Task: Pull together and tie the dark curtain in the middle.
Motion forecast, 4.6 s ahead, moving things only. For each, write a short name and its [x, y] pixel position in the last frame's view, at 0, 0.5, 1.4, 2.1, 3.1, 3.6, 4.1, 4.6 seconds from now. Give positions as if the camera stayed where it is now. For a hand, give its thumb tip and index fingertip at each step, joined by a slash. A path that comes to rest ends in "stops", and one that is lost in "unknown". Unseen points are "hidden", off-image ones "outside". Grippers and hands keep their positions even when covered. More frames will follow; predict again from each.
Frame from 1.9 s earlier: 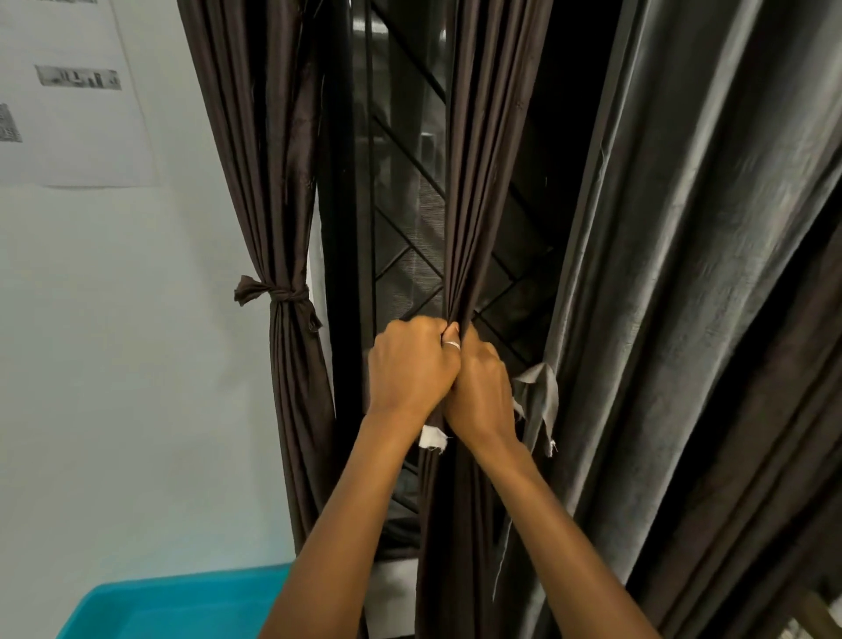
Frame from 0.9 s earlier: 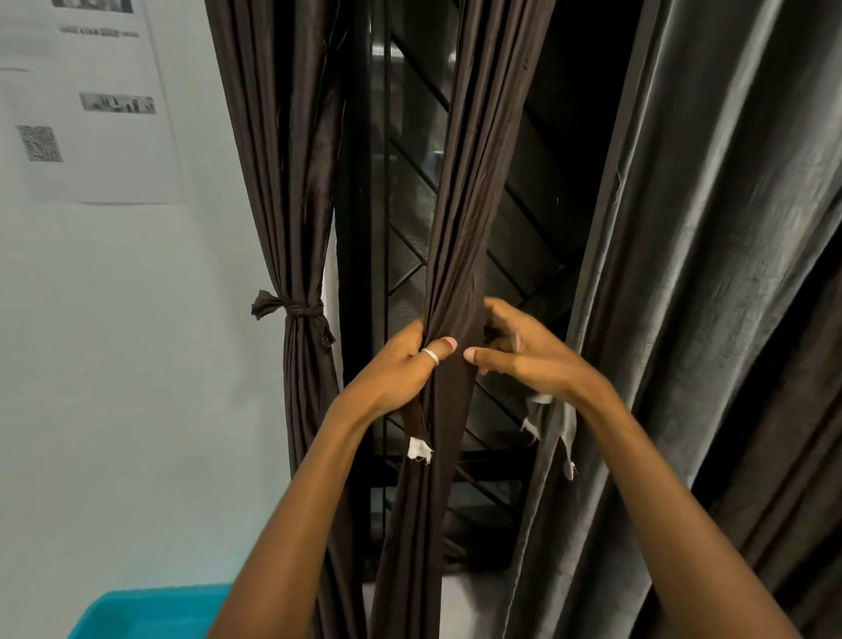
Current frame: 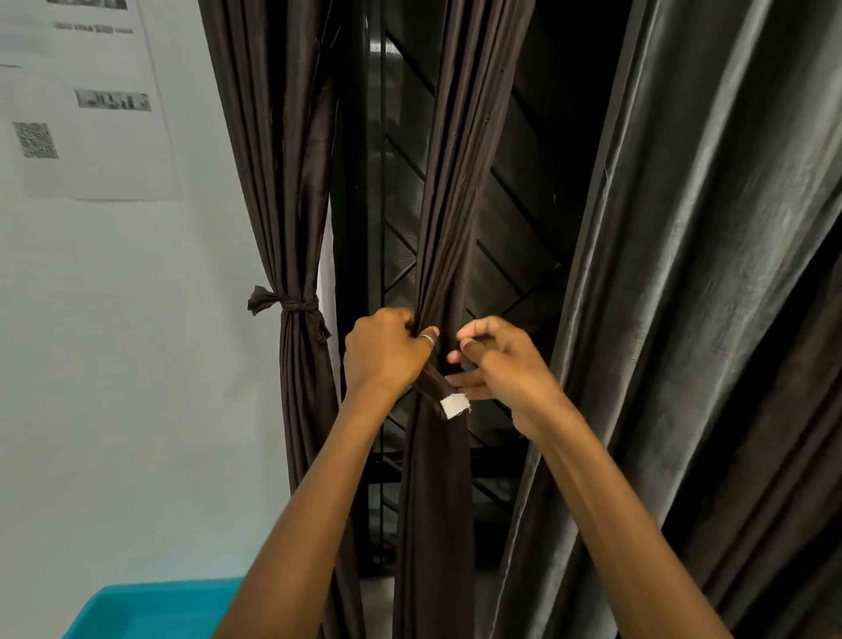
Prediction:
dark brown curtain: [442, 310] [445, 309] [423, 308] [407, 301] [406, 291] [426, 288] [429, 296] [432, 295]
brown fabric tie strap: [438, 390] [448, 385] [441, 413] hidden [402, 336] [417, 337] [423, 347] [427, 352]
left hand: [436, 325]/[415, 345] [444, 319]/[423, 326] [446, 346]/[430, 360] [431, 330]/[422, 321] [391, 328]/[400, 334] [406, 328]/[410, 327] [416, 329]/[420, 319] [418, 332]/[422, 325]
right hand: [469, 344]/[459, 337] [430, 377]/[444, 333] [428, 394]/[444, 328] [392, 384]/[397, 373] [409, 328]/[411, 324] [420, 309]/[443, 303] [426, 359]/[420, 323] [421, 359]/[436, 358]

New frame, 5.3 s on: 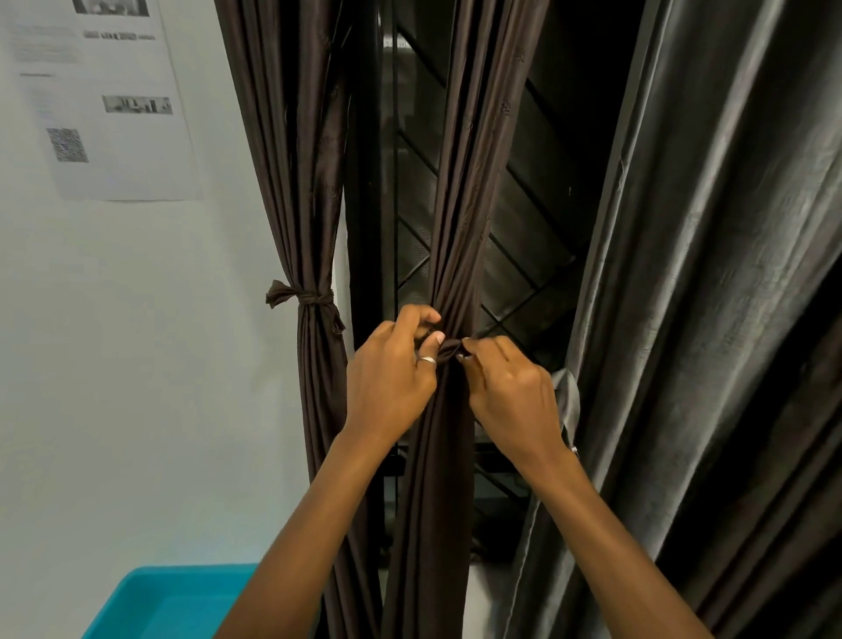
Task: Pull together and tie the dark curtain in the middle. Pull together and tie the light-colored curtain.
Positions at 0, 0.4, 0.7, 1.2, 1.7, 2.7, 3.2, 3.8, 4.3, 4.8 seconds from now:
dark brown curtain: [455, 310] [446, 315] [455, 315] [464, 316] [471, 318] [486, 313] stops
light gray curtain: [678, 329] [678, 329] [678, 329] [678, 329] [678, 329] [678, 329] [678, 329] [699, 332] [782, 348] [758, 346]
brown fabric tie strap: [450, 349] [445, 349] [455, 349] [467, 348] [470, 344] [486, 323] stops
left hand: [437, 334]/[433, 316] [412, 339]/[407, 328] [423, 341]/[418, 338] [447, 353]/[448, 323] [480, 352]/[464, 337] [522, 394]/[520, 384] [551, 406]/[546, 400] [546, 419]/[543, 409] [589, 397]/[569, 399] [583, 404]/[575, 410]
right hand: [469, 353]/[471, 346] [488, 356]/[495, 364] [498, 357]/[507, 364] [485, 359]/[492, 350] [486, 349]/[491, 341] [560, 411]/[552, 406] [574, 407]/[567, 405] [542, 378]/[549, 390] [590, 415]/[576, 427] [640, 390]/[651, 381]

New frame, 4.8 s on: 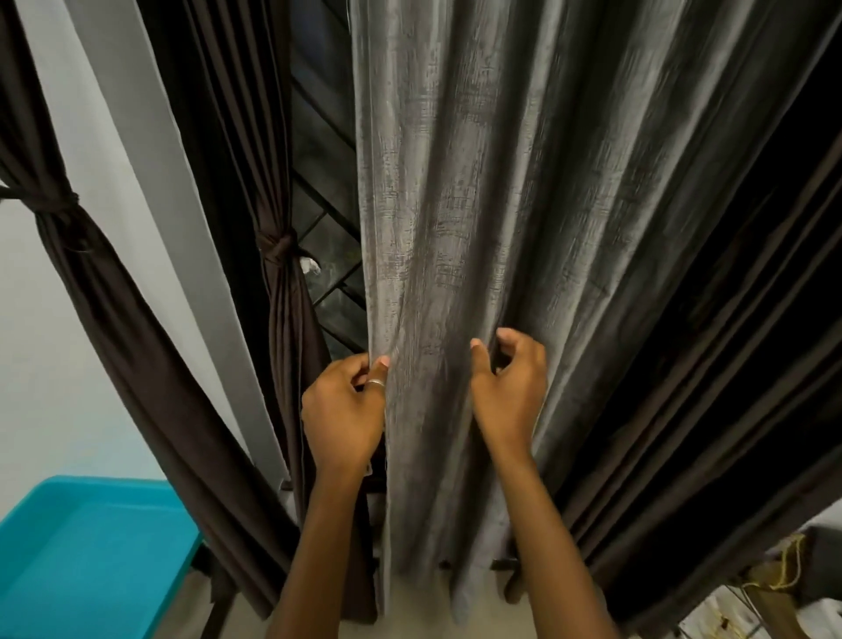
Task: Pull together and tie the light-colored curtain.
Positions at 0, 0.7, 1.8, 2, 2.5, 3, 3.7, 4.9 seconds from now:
light gray curtain: [487, 290] [413, 277] [465, 307] [491, 304] [535, 307] [529, 313] [533, 323] [526, 314]
left hand: [381, 353]/[382, 359] [340, 341]/[341, 354] [415, 367]/[409, 360] [440, 359]/[419, 367] [427, 353]/[414, 386] [413, 352]/[405, 389] [461, 376]/[459, 397] [438, 361]/[425, 397]
right hand: [476, 341]/[497, 330] [458, 367]/[462, 390] [414, 382]/[409, 389] [430, 384]/[428, 391] [569, 363]/[631, 349] [597, 370]/[609, 402] [475, 388]/[465, 395] [580, 356]/[590, 373]

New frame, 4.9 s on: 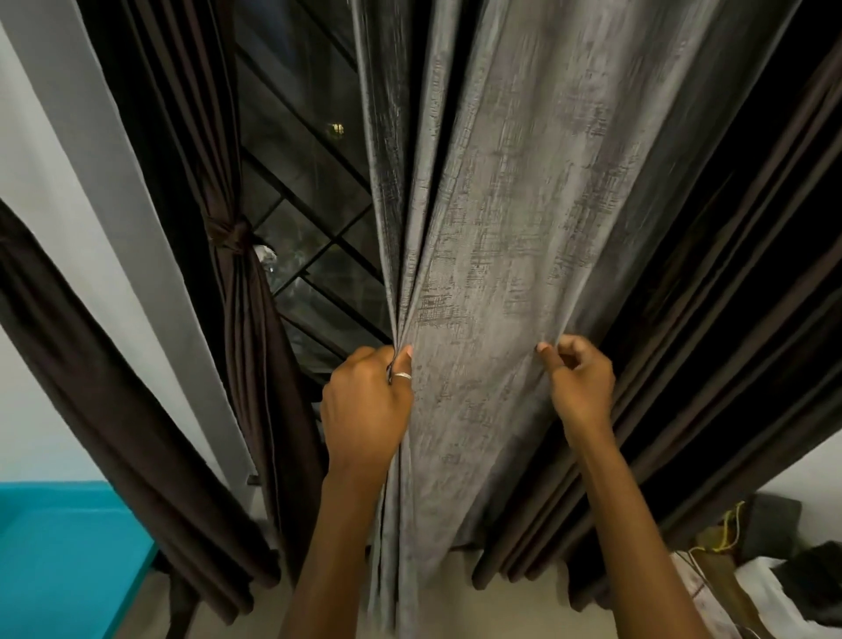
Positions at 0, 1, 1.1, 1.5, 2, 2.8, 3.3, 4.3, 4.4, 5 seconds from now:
light gray curtain: [487, 303] [544, 319] [550, 318] [544, 318] [519, 319] [483, 325] [483, 332] [496, 357] [502, 358] [489, 361]
left hand: [403, 352]/[389, 388] [459, 358]/[443, 394] [451, 358]/[443, 391] [444, 355]/[426, 397] [446, 355]/[430, 394] [492, 368]/[455, 388] [458, 362]/[444, 391] [468, 385]/[452, 433] [470, 385]/[464, 432] [509, 397]/[476, 427]
right hand: [543, 344]/[551, 360] [456, 394]/[446, 404] [454, 398]/[442, 394] [596, 347]/[677, 352] [569, 372]/[579, 410] [435, 419]/[434, 426] [486, 377]/[488, 354] [506, 381]/[500, 372] [513, 382]/[505, 384] [454, 427]/[463, 397]

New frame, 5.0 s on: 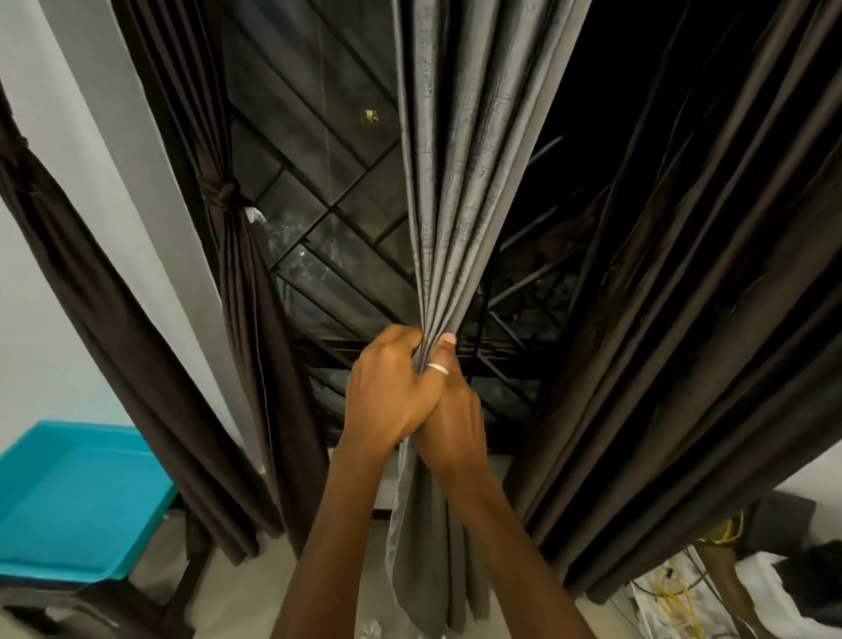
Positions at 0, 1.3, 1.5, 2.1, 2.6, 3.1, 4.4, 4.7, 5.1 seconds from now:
light gray curtain: [442, 310] [419, 318] [424, 309] [439, 314] [429, 309] [425, 314] [418, 306] [412, 305] [420, 302]
gray fabric tie strap: hidden [349, 455] [356, 450] [510, 390] [495, 376] [442, 373] [444, 351] [424, 384] [428, 349]
left hand: [450, 337]/[424, 366] [414, 363]/[430, 352] [421, 353]/[432, 338] [438, 368]/[454, 359] [428, 345]/[412, 340] [410, 358]/[430, 347] [445, 336]/[432, 350] [416, 338]/[399, 352] [421, 340]/[398, 365]
right hand: [409, 368]/[424, 346] [448, 304]/[409, 312] [448, 302]/[428, 357] [478, 367]/[460, 349] [471, 332]/[464, 333] [469, 357]/[447, 340] [399, 395]/[412, 363] [422, 392]/[416, 368] [439, 352]/[441, 346]

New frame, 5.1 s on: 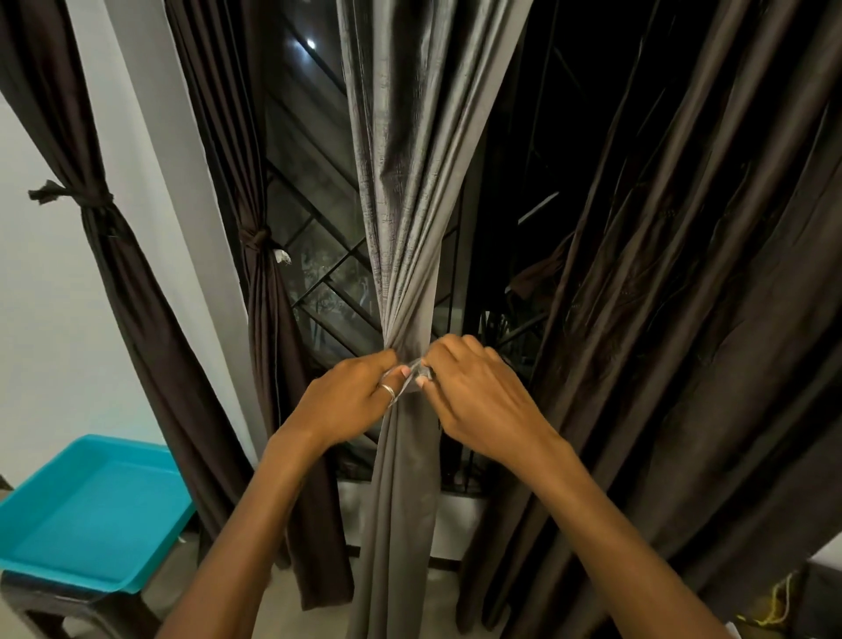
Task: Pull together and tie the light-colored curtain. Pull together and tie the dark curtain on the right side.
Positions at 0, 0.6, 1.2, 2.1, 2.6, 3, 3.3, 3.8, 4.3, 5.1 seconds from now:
light gray curtain: [409, 333] [415, 326] [415, 330] [423, 339] [432, 354] [437, 354] [432, 353] [439, 322] stops
gray fabric tie strap: [414, 375] [409, 371] [407, 377] [427, 379] [436, 389] [439, 387] [434, 384] [442, 325] stops
left hand: [408, 366]/[388, 388] [416, 382]/[401, 399] [404, 355]/[402, 381] [416, 360]/[411, 378] [415, 378]/[409, 385] [406, 381]/[404, 388] [402, 377]/[400, 383] [408, 382]/[414, 390] [471, 408]/[474, 421] [551, 382]/[558, 380]
right hand: [423, 377]/[425, 373] [403, 351]/[425, 340] [411, 397]/[416, 376] [443, 389]/[440, 366] [454, 393]/[452, 386] [482, 390]/[477, 380] [470, 392]/[470, 385] [483, 405]/[482, 393] [531, 457]/[528, 447] [576, 343]/[603, 329]

